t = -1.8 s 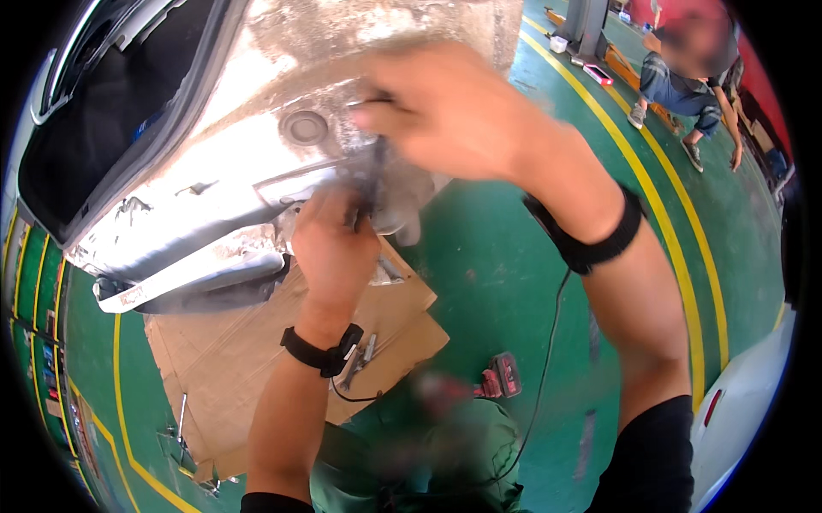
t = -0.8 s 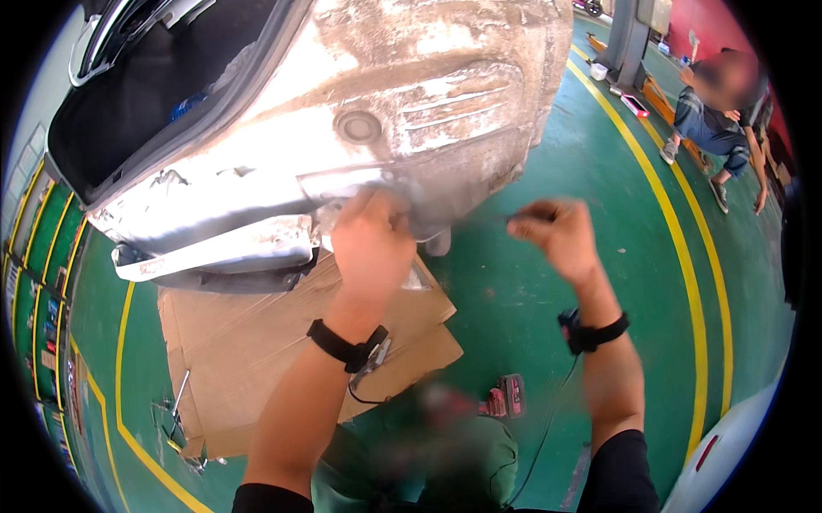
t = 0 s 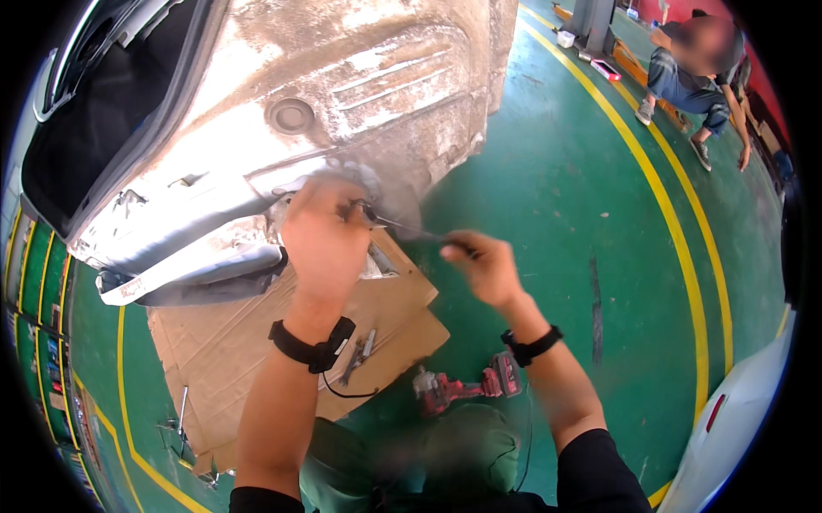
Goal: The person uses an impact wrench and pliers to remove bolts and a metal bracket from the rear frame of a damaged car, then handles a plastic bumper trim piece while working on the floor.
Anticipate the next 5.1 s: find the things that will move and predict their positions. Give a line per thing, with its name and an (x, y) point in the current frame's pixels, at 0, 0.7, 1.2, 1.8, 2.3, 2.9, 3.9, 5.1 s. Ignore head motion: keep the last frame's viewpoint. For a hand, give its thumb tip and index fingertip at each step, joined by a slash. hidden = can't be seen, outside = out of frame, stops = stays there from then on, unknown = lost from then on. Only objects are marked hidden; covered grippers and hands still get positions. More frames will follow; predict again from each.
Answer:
long dark metal socket wrench: (414, 231) (419, 220) (404, 149) (377, 238) (406, 226) (384, 147) (372, 235) (404, 222)
left hand: (357, 208)/(356, 193) (352, 208)/(353, 194) (352, 206)/(350, 194) (346, 210)/(348, 195) (342, 209)/(343, 197) (350, 211)/(350, 193) (340, 215)/(340, 198) (342, 212)/(343, 197)
right hand: (448, 246)/(451, 239) (457, 236)/(467, 234) (436, 99)/(451, 93) (391, 261)/(396, 258) (439, 240)/(448, 252) (393, 97)/(419, 96) (390, 256)/(390, 252) (439, 237)/(447, 242)

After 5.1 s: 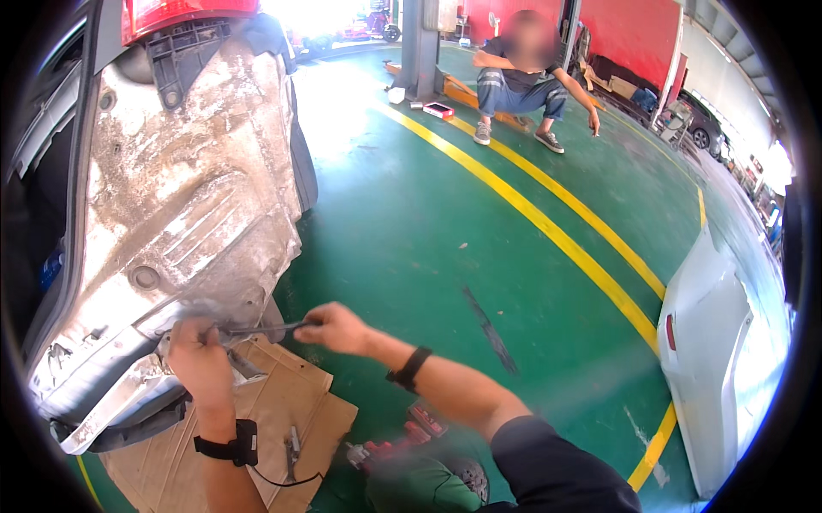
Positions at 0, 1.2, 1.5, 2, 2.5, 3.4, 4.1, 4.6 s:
long dark metal socket wrench: (263, 330) (267, 310) (263, 301) (187, 321) (265, 320) (281, 317) (215, 286) (269, 350)
right hand: (298, 332)/(309, 333) (299, 294)/(300, 293) (287, 278)/(292, 282) (173, 287)/(171, 275) (303, 305)/(301, 300) (313, 311)/(318, 315) (194, 251)/(213, 240) (300, 357)/(303, 360)

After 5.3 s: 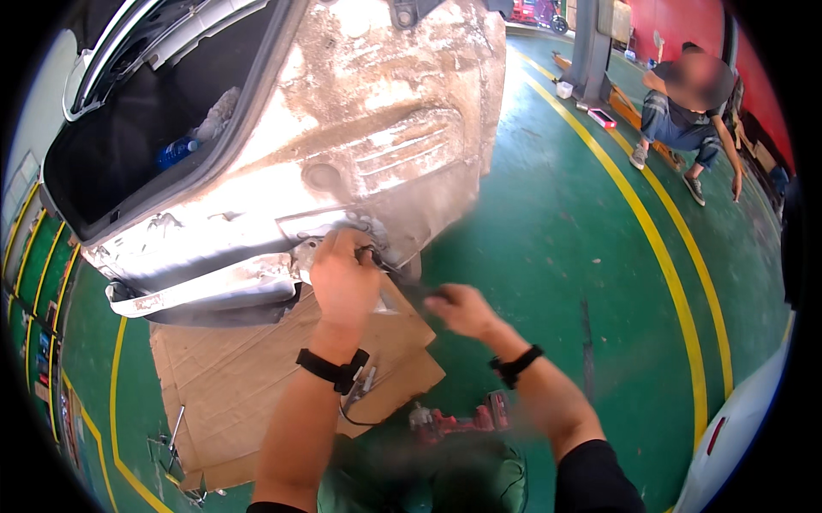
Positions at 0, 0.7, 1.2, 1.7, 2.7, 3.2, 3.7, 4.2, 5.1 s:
long dark metal socket wrench: (403, 278) (366, 224) (426, 267) (428, 257) (414, 278) (388, 280) (422, 262) (384, 204) (391, 284)
right hand: (429, 301)/(437, 305) (352, 179)/(370, 175) (470, 277)/(469, 276) (468, 252)/(469, 254) (447, 293)/(444, 286) (401, 301)/(403, 300) (451, 273)/(464, 276) (378, 155)/(394, 146) (408, 306)/(411, 303)

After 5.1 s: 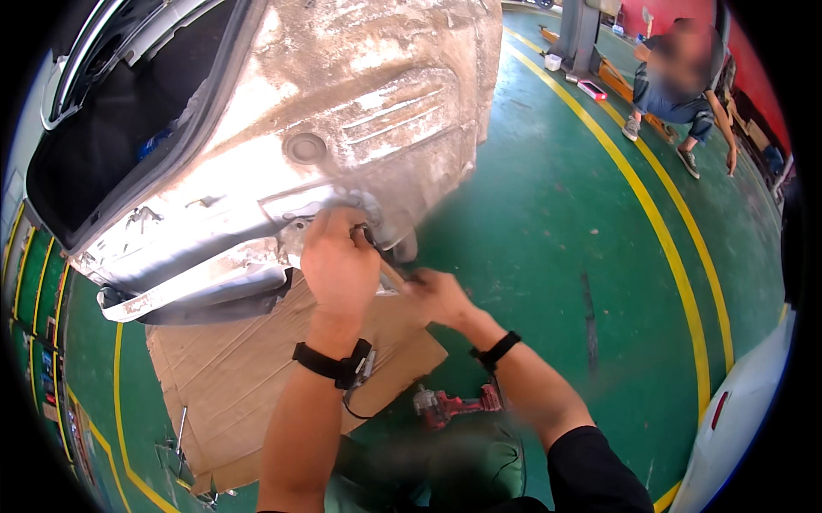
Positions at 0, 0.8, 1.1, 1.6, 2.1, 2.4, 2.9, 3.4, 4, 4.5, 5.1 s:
long dark metal socket wrench: (389, 263) (431, 206) (396, 267) (388, 257) (396, 255) (425, 239) (363, 168) (425, 276) (419, 273) (363, 181) (441, 239)
left hand: (355, 235)/(361, 220) (362, 235)/(366, 221) (363, 233)/(367, 222) (356, 234)/(361, 222) (354, 233)/(359, 222) (361, 231)/(363, 217) (363, 231)/(364, 218) (375, 238)/(375, 223) (379, 232)/(374, 218) (386, 230)/(381, 214) (394, 234)/(390, 218)
right hand: (408, 285)/(411, 282) (461, 175)/(474, 179) (421, 284)/(418, 280) (403, 275)/(407, 274) (410, 275)/(416, 284) (454, 244)/(460, 253) (339, 124)/(377, 125) (440, 282)/(440, 279) (427, 279)/(434, 274) (338, 148)/(344, 123) (476, 258)/(479, 253)

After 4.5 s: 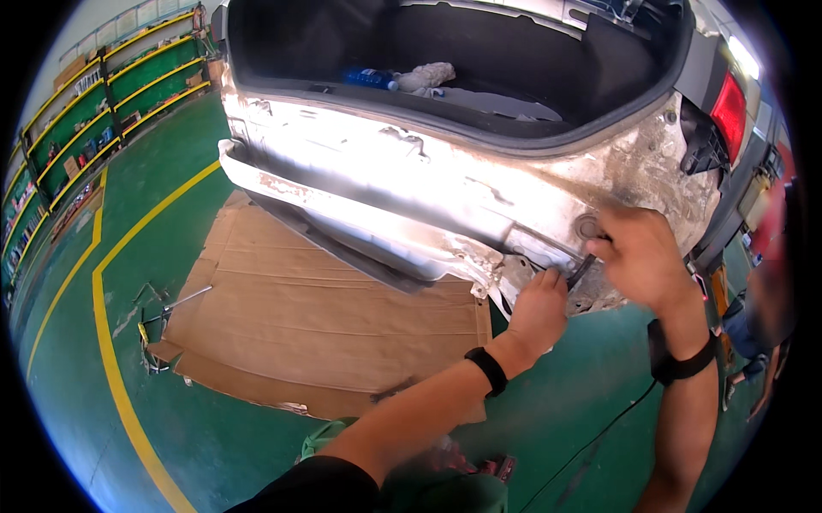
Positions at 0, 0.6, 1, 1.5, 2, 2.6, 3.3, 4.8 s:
long dark metal socket wrench: (582, 268) (570, 335) (558, 336) (545, 337) (561, 273) (566, 329) (529, 325) (569, 283)
left hand: (553, 305)/(559, 292) (557, 312)/(563, 300) (552, 310)/(559, 296) (542, 305)/(551, 292) (537, 298)/(547, 287) (539, 302)/(552, 294) (536, 295)/(547, 288) (489, 384)/(489, 383)
right hand: (604, 245)/(620, 235) (572, 363)/(575, 361) (521, 343)/(524, 340) (540, 354)/(538, 358) (585, 239)/(596, 238) (585, 344)/(573, 346) (515, 345)/(509, 355) (597, 289)/(595, 298)

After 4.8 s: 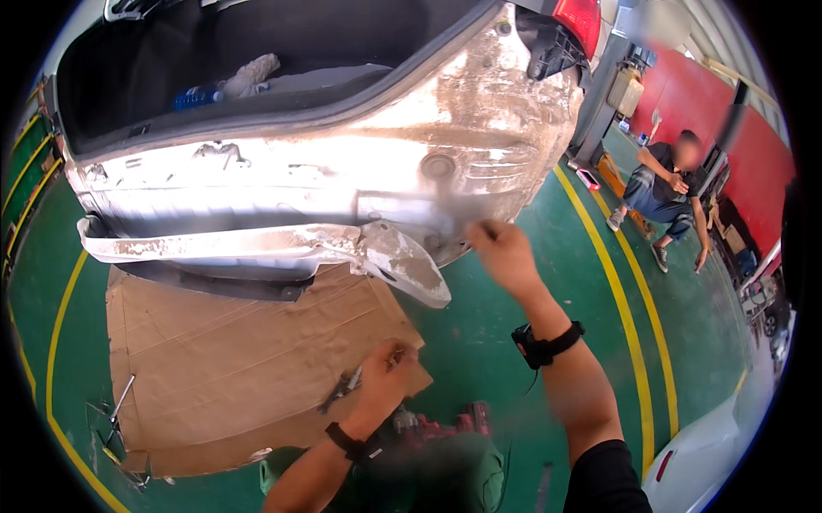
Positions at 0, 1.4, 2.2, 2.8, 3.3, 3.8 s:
long dark metal socket wrench: (443, 226) (486, 305) (481, 301) (493, 293) (487, 296) (482, 296)
left hand: (411, 353)/(411, 351) (422, 397)/(421, 393) (421, 400)/(413, 391) (419, 396)/(410, 386) (417, 395)/(407, 386) (413, 395)/(403, 385)
right hand: (475, 221)/(477, 230) (456, 223)/(452, 236) (452, 221)/(444, 230) (472, 220)/(462, 224) (460, 222)/(449, 226) (463, 225)/(450, 225)

